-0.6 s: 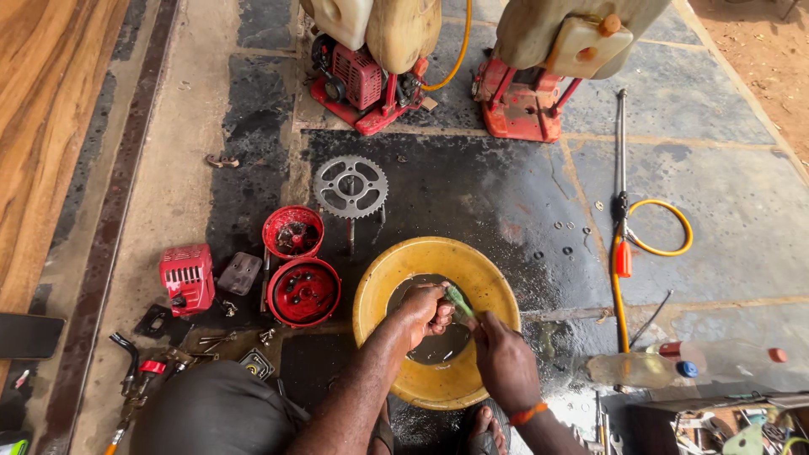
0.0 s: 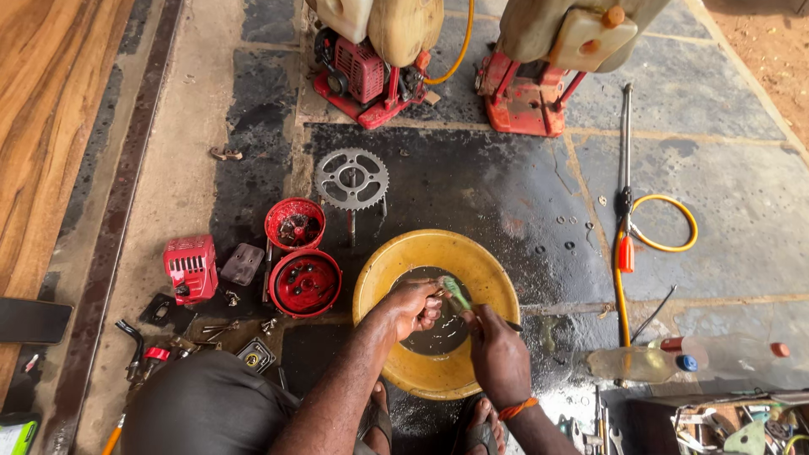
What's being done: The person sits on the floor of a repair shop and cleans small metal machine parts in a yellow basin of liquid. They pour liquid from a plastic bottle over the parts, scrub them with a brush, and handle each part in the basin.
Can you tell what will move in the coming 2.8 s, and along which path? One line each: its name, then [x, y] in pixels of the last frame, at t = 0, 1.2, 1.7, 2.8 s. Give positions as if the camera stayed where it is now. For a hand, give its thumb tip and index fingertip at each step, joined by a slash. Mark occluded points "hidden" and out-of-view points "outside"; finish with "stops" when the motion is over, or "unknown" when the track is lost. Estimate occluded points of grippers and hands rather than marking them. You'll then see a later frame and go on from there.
green toothbrush: [458, 297] [462, 319] [456, 321] [474, 293]
small metal parts: [437, 292] [424, 306] [423, 302] [433, 302]
left hand: [443, 280]/[446, 298] [428, 281]/[437, 288] [427, 276]/[435, 286] [435, 281]/[442, 289]
right hand: [468, 316]/[473, 313] [472, 332]/[476, 330] [467, 336]/[464, 339] [479, 311]/[482, 315]

